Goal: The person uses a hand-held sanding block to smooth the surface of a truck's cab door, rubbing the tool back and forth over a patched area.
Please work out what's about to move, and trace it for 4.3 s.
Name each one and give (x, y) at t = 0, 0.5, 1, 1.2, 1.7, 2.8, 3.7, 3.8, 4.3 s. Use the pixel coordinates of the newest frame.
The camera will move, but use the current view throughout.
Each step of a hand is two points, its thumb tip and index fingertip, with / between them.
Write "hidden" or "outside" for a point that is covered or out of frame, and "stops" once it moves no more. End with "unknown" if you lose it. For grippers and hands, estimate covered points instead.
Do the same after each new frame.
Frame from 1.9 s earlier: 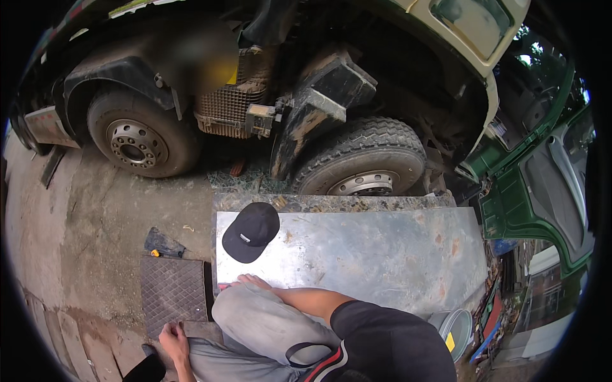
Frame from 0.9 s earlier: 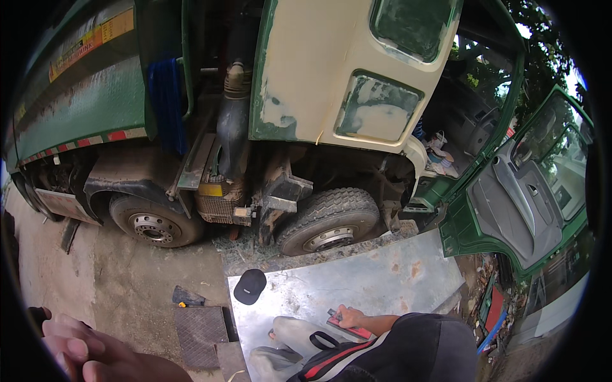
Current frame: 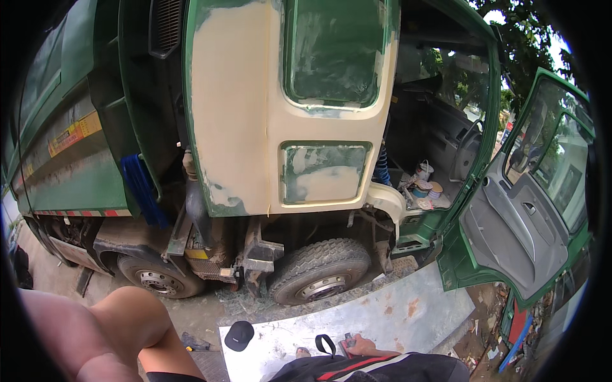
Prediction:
black baseball cap: (239, 335) (239, 335) (239, 335) (239, 335) (239, 335) (246, 330) (373, 300) (397, 269) (405, 155)
red and grey sanding block: (349, 345) (340, 330) (367, 323) (357, 307) (320, 298) (307, 327) (382, 368) (391, 362) (403, 329)
right hand: (344, 350)/(356, 340) (346, 336)/(349, 324) (364, 329)/(364, 315) (360, 316)/(359, 301) (322, 296)/(324, 294) (315, 328)/(309, 324) (388, 364)/(387, 362) (398, 358)/(396, 356) (407, 326)/(405, 323)

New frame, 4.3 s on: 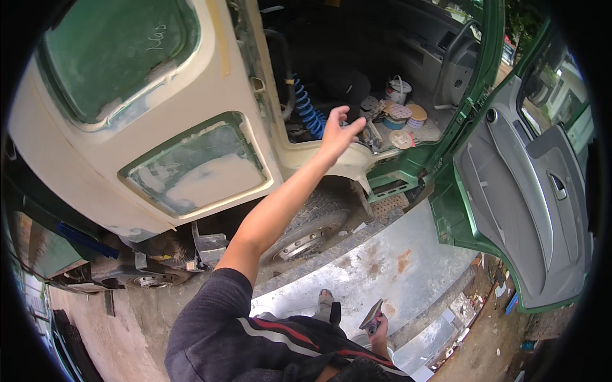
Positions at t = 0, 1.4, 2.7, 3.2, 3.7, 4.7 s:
red and grey sanding block: (372, 318) (87, 116) (106, 124) (112, 148) (91, 128) (73, 110)
left hand: (362, 121)/(344, 110) (76, 176)/(66, 165) stops
right hand: (377, 315)/(376, 310) (101, 138)/(81, 124) (117, 150)/(98, 138) (120, 158)/(105, 148) (101, 143)/(84, 131) (80, 118)/(67, 107)

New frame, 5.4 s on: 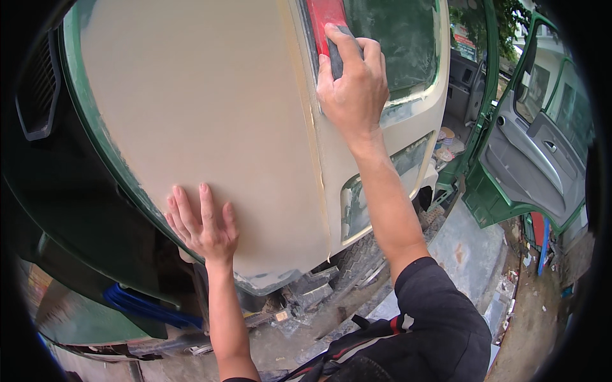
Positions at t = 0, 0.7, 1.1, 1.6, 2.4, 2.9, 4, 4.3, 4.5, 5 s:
red and grey sanding block: (327, 35) (321, 57) (317, 8) (312, 10) outside outside (312, 11) (318, 19) (327, 47) (328, 83)
right hand: (324, 70)/(326, 40) (320, 69)/(321, 41) (316, 40)/(318, 11) (310, 22)/outside outside outside (314, 18)/outside (317, 33)/(315, 7) (325, 62)/(327, 35) (329, 106)/(333, 81)

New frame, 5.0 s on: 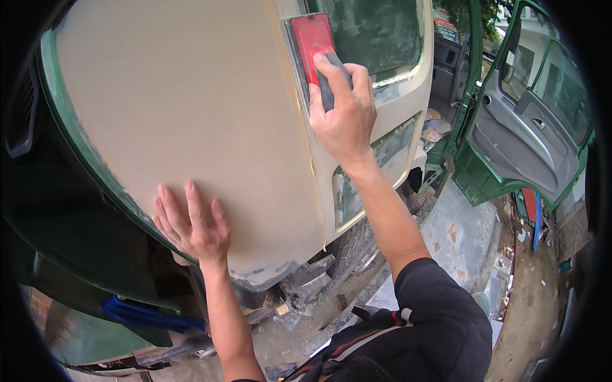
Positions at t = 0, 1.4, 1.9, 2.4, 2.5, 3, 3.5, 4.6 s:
red and grey sanding block: (317, 65) (329, 90) (339, 98) (336, 134) (356, 105) (336, 148) (352, 125) (309, 5)
right hand: (319, 89)/(321, 62) (325, 128)/(328, 102) (333, 131)/(339, 106) (336, 148)/(343, 129) (343, 136)/(353, 113) (334, 159)/(342, 143) (339, 150)/(349, 132) (307, 26)/outside

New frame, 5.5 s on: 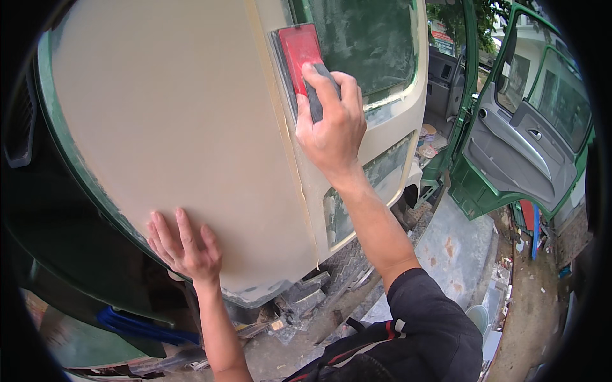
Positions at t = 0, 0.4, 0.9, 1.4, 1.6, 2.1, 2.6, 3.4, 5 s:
red and grey sanding block: (303, 74) (281, 5) outside (317, 136) (320, 150) (321, 157) (309, 109) (315, 126) (333, 153)
left hand: (198, 225)/(176, 207) (198, 226)/(177, 209) (195, 230)/(174, 212) (197, 225)/(176, 207) (197, 224)/(176, 207) (195, 224)/(174, 207) (193, 226)/(172, 209) (194, 225)/(173, 208) (181, 261)/(151, 255)
right hand: (301, 101)/(303, 71) (282, 35)/(285, 5) outside (313, 157)/(313, 133) (316, 167)/(318, 145) (314, 170)/(316, 149) (309, 151)/(310, 125) (315, 163)/(318, 142) (328, 166)/(331, 149)

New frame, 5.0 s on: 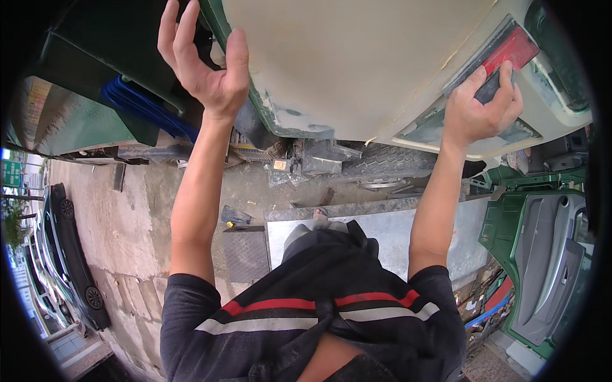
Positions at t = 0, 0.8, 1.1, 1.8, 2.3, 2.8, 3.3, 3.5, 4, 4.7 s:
red and grey sanding block: (495, 65) (485, 71) (486, 67) (487, 59) (497, 42) (508, 32) (505, 45) (498, 44) (521, 24) (519, 48)
left hand: (237, 26)/(198, 2) (285, 261)/(292, 261) (283, 259)/(287, 257) (196, 65)/(193, 50) outside outside outside outside outside outside
right hand: (479, 68)/(499, 60) (476, 70)/(500, 55) (476, 67)/(498, 53) (467, 69)/(496, 54) (479, 54)/(510, 47) (487, 48)/(514, 36) (483, 55)/(508, 46) (478, 55)/(504, 45) (498, 48)/(525, 38) (502, 57)/(526, 53)

